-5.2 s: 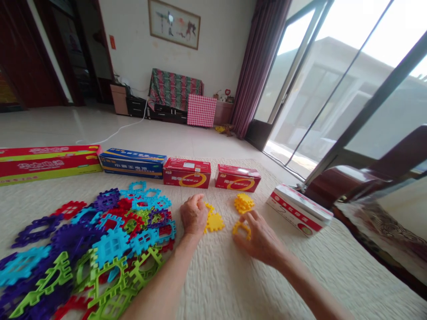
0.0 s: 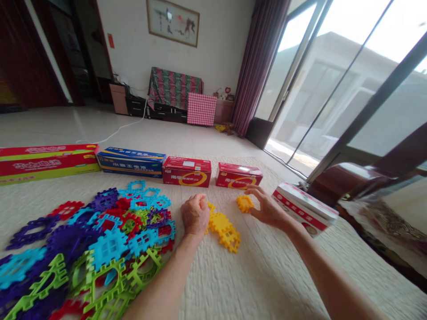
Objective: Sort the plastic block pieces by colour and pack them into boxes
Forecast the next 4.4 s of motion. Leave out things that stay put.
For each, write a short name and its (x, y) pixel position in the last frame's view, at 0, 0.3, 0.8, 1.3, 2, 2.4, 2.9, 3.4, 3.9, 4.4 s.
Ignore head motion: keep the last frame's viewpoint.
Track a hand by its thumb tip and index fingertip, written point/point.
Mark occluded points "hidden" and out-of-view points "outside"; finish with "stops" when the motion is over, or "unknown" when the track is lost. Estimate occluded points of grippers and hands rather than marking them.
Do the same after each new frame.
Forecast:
solid yellow square block: (220, 222) (220, 222) (233, 210) (245, 200) (246, 201) (246, 201) hidden hidden hidden hidden
yellow window block: (230, 237) (230, 237) (230, 237) (230, 237) (230, 233) (233, 231) (247, 200) (246, 202) (246, 202) hidden
yellow frame block: hidden hidden hidden hidden hidden (230, 241) (230, 241) (230, 241) (230, 240) (250, 207)
right hand: (252, 208)/(244, 197) (227, 230)/(228, 219) (234, 217)/(235, 208) (244, 202)/(248, 198) (228, 242)/(228, 224) (234, 236)/(232, 221) (246, 203)/(248, 192) (241, 213)/(243, 204) (235, 249)/(230, 234) (257, 216)/(245, 198)

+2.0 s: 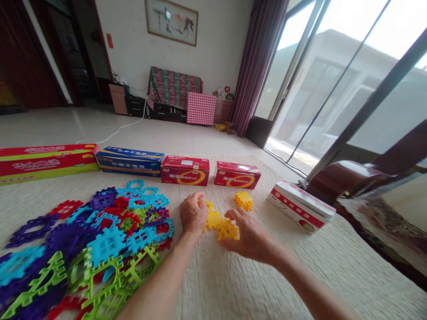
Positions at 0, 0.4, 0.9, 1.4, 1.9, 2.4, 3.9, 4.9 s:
solid yellow square block: (213, 220) (213, 220) (213, 220) (213, 220) (213, 220) (213, 220) (205, 221) (249, 209)
yellow window block: (228, 230) (230, 228) (245, 198) (243, 199) (243, 199) hidden hidden hidden
yellow frame block: hidden (227, 239) (227, 239) (227, 239) (228, 237) (247, 205) (247, 207) hidden
right hand: (225, 240)/(226, 222) (231, 234)/(229, 219) (244, 200)/(246, 190) (239, 211)/(241, 202) (232, 246)/(227, 232) (255, 214)/(243, 196) (217, 229)/(211, 221) (254, 220)/(249, 203)

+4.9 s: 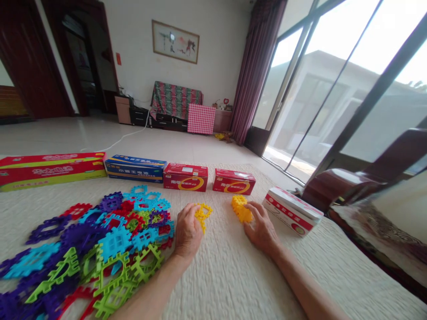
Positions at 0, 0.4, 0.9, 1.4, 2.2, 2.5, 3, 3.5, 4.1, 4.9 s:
yellow block with round hole: (204, 212) (204, 212) (204, 212) (204, 212) (204, 212) (218, 213) (228, 230) (231, 238) (246, 221) (247, 220)
yellow toothed block: hidden hidden (215, 223) (222, 232) (243, 224) (245, 218) (245, 218) (245, 218) hidden hidden
solid yellow square block: hidden hidden hidden hidden (211, 241) (211, 241) (211, 241) (211, 241) (211, 241) (218, 234)
left hand: (191, 218)/(200, 207) (199, 221)/(204, 211) (211, 223)/(216, 219) (221, 225)/(222, 214) (202, 220)/(208, 207) (206, 227)/(212, 210) (204, 221)/(210, 210) (205, 220)/(211, 212) (203, 218)/(209, 212) (197, 213)/(203, 206)
right hand: (250, 223)/(244, 207) (235, 238)/(221, 219) (225, 233)/(220, 219) (222, 234)/(217, 217) (244, 230)/(232, 214) (226, 234)/(214, 217) (230, 225)/(223, 227) (235, 247)/(225, 233) (256, 225)/(243, 207) (222, 229)/(215, 230)

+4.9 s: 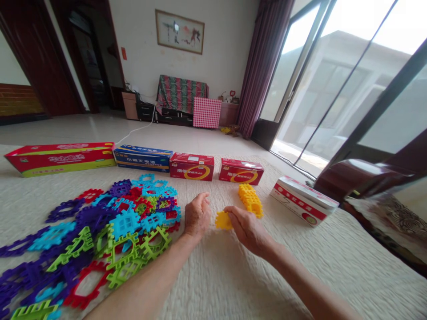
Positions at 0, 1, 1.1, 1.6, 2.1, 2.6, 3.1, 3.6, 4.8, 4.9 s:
solid yellow square block: (224, 220) (252, 208) (256, 210) stops
green frame block: (156, 242) (156, 242) (156, 242) (156, 242) (156, 242) (134, 266) (181, 259) (237, 227) stops
solid green square block: hidden hidden outside outside outside outside outside outside (114, 274) (154, 257)
left hand: (203, 201)/(209, 194) (206, 202)/(210, 196) (206, 202)/(211, 196) (207, 202)/(213, 196) (141, 211)/(155, 200) (103, 260)/(117, 238) (150, 266)/(161, 255) (166, 229)/(177, 221) (89, 309)/(100, 275) (140, 282)/(144, 256)
right hand: (229, 215)/(222, 216) (261, 218)/(252, 199) (260, 219)/(251, 198) (230, 225)/(223, 219) (197, 228)/(197, 218) (109, 295)/(122, 259) (168, 286)/(170, 263) (191, 247)/(183, 236) (185, 246)/(180, 242) (202, 235)/(198, 229)

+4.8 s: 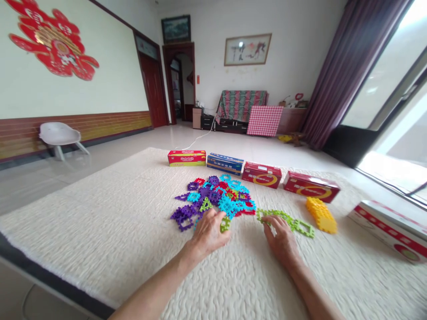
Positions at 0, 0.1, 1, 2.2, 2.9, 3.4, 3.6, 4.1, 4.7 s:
solid green square block: (225, 224) (244, 224) hidden hidden hidden hidden hidden hidden hidden
small green toothed block: hidden hidden (233, 195) (237, 194) (238, 185) hidden hidden hidden hidden
left hand: (226, 230)/(226, 219) (245, 229)/(244, 219) (207, 206)/(207, 205) (233, 197)/(233, 194) (236, 185)/(236, 188) (236, 193)/(236, 194) (235, 194)/(234, 194) (253, 188)/(254, 188) (230, 203)/(231, 198)
right hand: (266, 224)/(262, 221) (277, 222)/(274, 218) (260, 228)/(255, 222) (271, 223)/(266, 216) (270, 227)/(266, 217) (270, 225)/(268, 211) stops

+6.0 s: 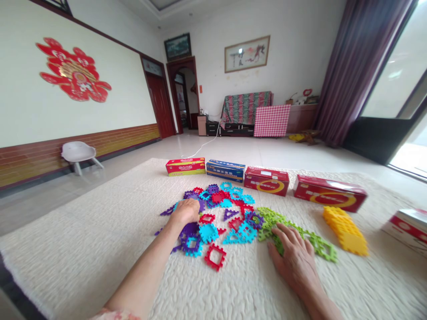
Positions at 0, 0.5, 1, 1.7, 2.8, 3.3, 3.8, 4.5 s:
heap of purple, blue and red blocks: (206, 218) (207, 217) (204, 215) (205, 213) (214, 210) stops
left hand: (195, 216)/(197, 216) (208, 208)/(207, 212) (259, 228)/(260, 216) (253, 230)/(257, 209) (291, 215)/(288, 211) (272, 196)/(274, 203) (278, 197)/(280, 198) (277, 198)/(280, 199)
right hand: (274, 241)/(272, 230) (276, 234)/(273, 227) (267, 231)/(264, 218) (265, 225)/(264, 225) (301, 236)/(299, 227) (284, 224)/(284, 217) (295, 211)/(292, 216) (303, 216)/(294, 208)

